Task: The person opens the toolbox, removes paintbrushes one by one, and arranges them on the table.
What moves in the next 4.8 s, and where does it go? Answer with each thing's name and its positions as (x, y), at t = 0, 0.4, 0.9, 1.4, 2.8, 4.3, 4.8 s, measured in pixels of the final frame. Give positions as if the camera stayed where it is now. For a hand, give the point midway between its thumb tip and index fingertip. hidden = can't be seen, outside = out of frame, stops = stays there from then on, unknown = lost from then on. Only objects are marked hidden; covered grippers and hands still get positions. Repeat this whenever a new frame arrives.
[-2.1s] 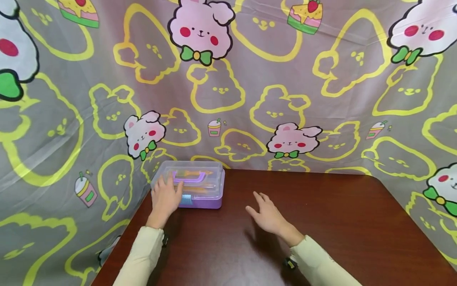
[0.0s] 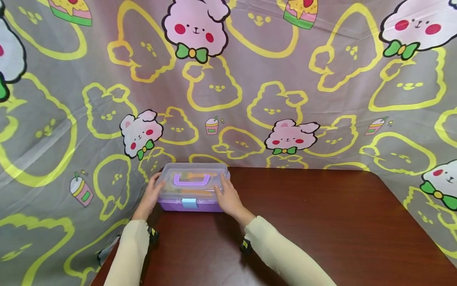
purple toolbox with clear lid: (193, 188) (199, 191) (210, 196) (218, 199) (224, 204) stops
left hand: (161, 178) (166, 180) (177, 185) (185, 189) (190, 193) stops
right hand: (218, 180) (225, 184) (238, 189) (247, 194) (254, 201) (224, 229) (224, 227)

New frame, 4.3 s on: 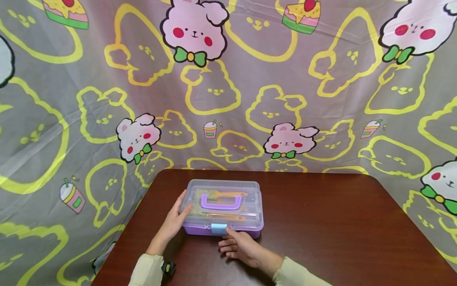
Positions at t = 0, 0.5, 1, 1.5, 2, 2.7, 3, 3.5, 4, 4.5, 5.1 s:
right hand: (222, 234) (222, 232) (223, 233) (223, 235) (223, 237) (225, 242) (235, 245) (259, 220) (258, 210) stops

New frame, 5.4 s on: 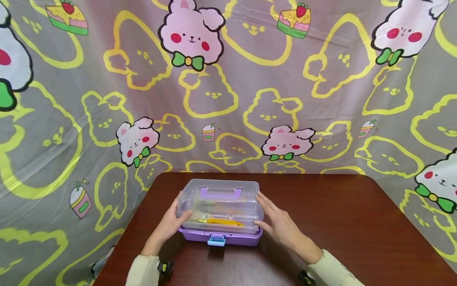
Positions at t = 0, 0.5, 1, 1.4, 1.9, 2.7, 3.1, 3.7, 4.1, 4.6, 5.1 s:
left hand: (187, 202) (191, 214) (192, 218) (192, 215) (190, 219) stops
right hand: (255, 210) (256, 194) (256, 174) (258, 166) (258, 160) (258, 173) (257, 180) (256, 188) (257, 188) (257, 195) (240, 200)

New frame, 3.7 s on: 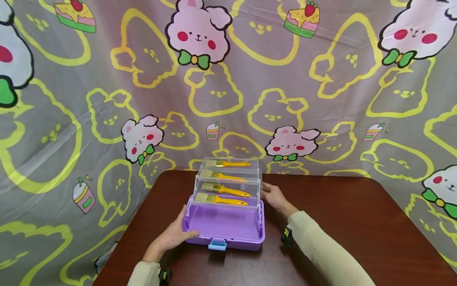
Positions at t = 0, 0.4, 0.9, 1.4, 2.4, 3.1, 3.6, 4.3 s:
yellow-handled paintbrush: (221, 200) (221, 200) (221, 200) (221, 200) (219, 201) (218, 198) (220, 196) (245, 191)
right hand: (260, 187) (260, 188) (261, 194) (244, 200) (236, 204) (231, 199) (228, 195) (256, 190)

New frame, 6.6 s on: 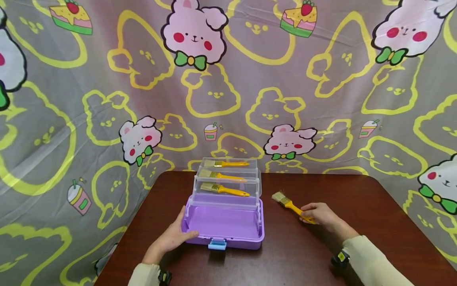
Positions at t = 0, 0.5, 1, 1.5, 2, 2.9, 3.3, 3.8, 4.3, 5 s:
yellow-handled paintbrush: (293, 207) (290, 211) (284, 213) stops
right hand: (300, 214) (290, 221) (281, 220) (281, 220) (283, 219) (249, 193) (243, 191) (242, 193) (243, 195) (234, 189)

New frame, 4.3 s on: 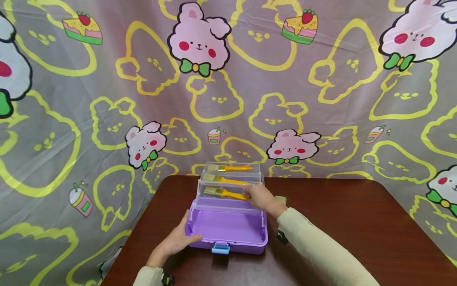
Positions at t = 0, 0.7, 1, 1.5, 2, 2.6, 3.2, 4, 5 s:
yellow-handled paintbrush: (228, 193) (224, 191) (224, 191) (235, 190) (257, 190) (299, 188) (318, 201) (316, 209) (303, 216)
right hand: (246, 199) (236, 193) (231, 193) (244, 188) (271, 190) (313, 191) (331, 203) (329, 215) (307, 226)

